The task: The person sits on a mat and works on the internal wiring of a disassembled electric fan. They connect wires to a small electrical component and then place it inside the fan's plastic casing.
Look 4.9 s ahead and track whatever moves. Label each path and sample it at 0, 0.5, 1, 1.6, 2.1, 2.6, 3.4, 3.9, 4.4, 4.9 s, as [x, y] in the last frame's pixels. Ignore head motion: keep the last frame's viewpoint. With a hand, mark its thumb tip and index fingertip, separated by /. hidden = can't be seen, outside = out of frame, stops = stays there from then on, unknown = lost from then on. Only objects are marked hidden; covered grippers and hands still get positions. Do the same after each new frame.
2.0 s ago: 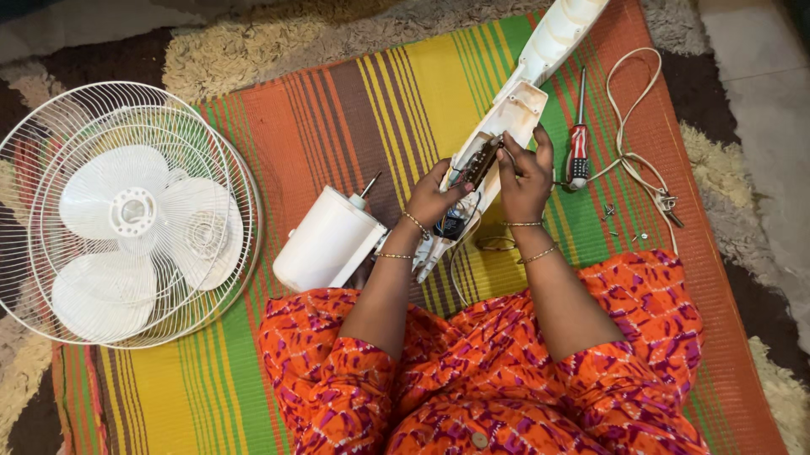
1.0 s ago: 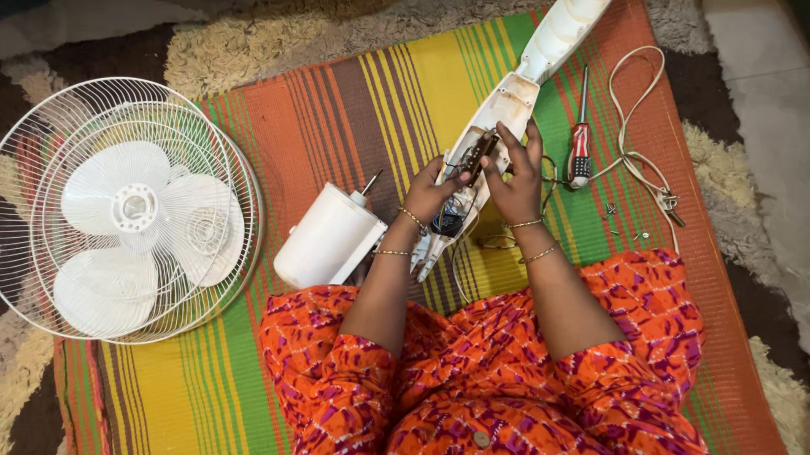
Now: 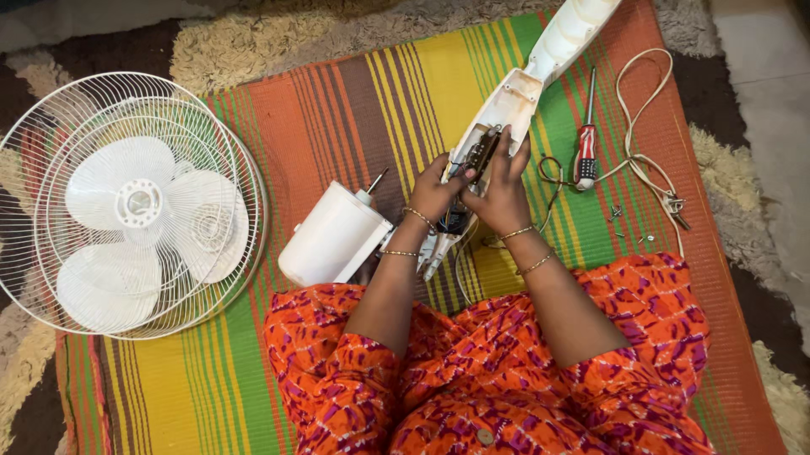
white plastic fan casing with wiring: [486, 152] [482, 150] [481, 148] [481, 148] [481, 149] [483, 149] [462, 143] [444, 154] [444, 146] [448, 148]
small dark switch component: [482, 152] [478, 150] [476, 148] [476, 148] [476, 149] [475, 148] [456, 145] [444, 158] stops
left hand: [470, 173]/[459, 160] [466, 171]/[458, 164] [465, 169]/[458, 163] [469, 173]/[458, 163] [469, 170]/[456, 165] [469, 169]/[455, 159] [457, 168]/[434, 152] [443, 182]/[426, 162] stops
right hand: [465, 189]/[512, 126] [459, 193]/[507, 125] [464, 194]/[505, 125] [467, 196]/[504, 126] [466, 194]/[503, 126] [464, 193]/[503, 128] [599, 138]/[615, 107] [633, 171]/[643, 166] [625, 189]/[637, 187] [632, 177]/[647, 177]

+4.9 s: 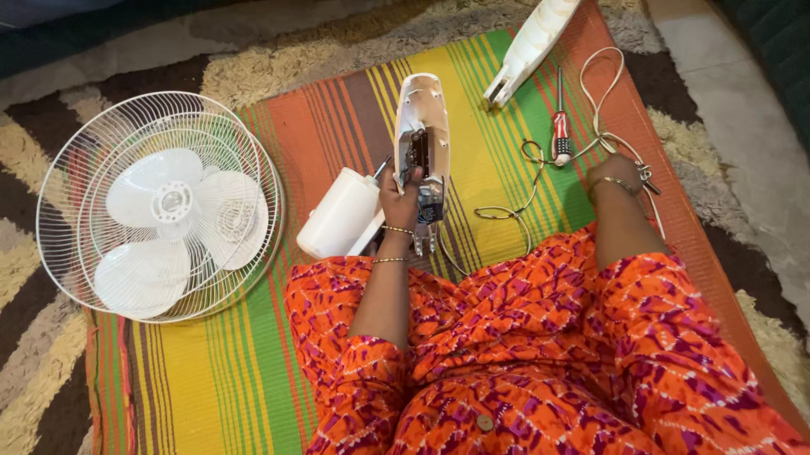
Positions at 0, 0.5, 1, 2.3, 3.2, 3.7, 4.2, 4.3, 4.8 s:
white plastic fan casing with wiring: [423, 145] [428, 146] [441, 145] [462, 147] stops
small dark switch component: [419, 152] [424, 148] [436, 150] [461, 152] stops
left hand: [419, 170]/[409, 160] [425, 167]/[415, 165] [434, 168]/[422, 158] [453, 172]/[438, 156] stops
right hand: [596, 171]/[610, 170] [518, 137]/[523, 134] [485, 144]/[481, 130] [480, 141]/[484, 132] [480, 141]/[486, 141] [478, 146]/[484, 141] stops

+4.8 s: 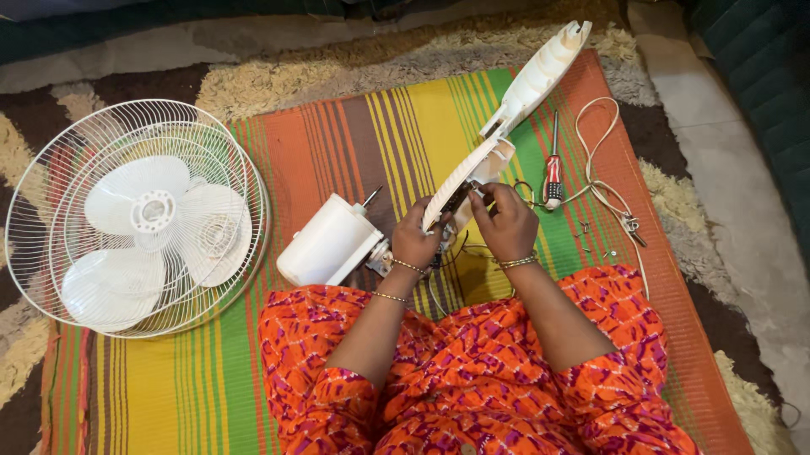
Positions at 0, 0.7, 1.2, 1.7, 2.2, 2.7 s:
white plastic fan casing with wiring: [462, 191] [464, 193] [464, 193] [424, 173] [402, 174] [398, 176]
small dark switch component: [457, 198] [459, 200] [461, 200] [417, 178] [396, 178] [391, 180]
screwdriver with flag-pattern handle: [553, 164] [553, 164] [553, 164] [554, 164] [528, 157] [464, 240]
left hand: [449, 217]/[435, 200] [449, 220]/[436, 201] [448, 219]/[434, 201] [418, 198]/[399, 191] [401, 196]/[383, 189] [397, 197]/[379, 194]
right hand: [472, 194]/[484, 194] [476, 193]/[487, 200] [482, 192]/[476, 208] [535, 194]/[565, 178] [548, 170]/[550, 161] [487, 249]/[497, 226]

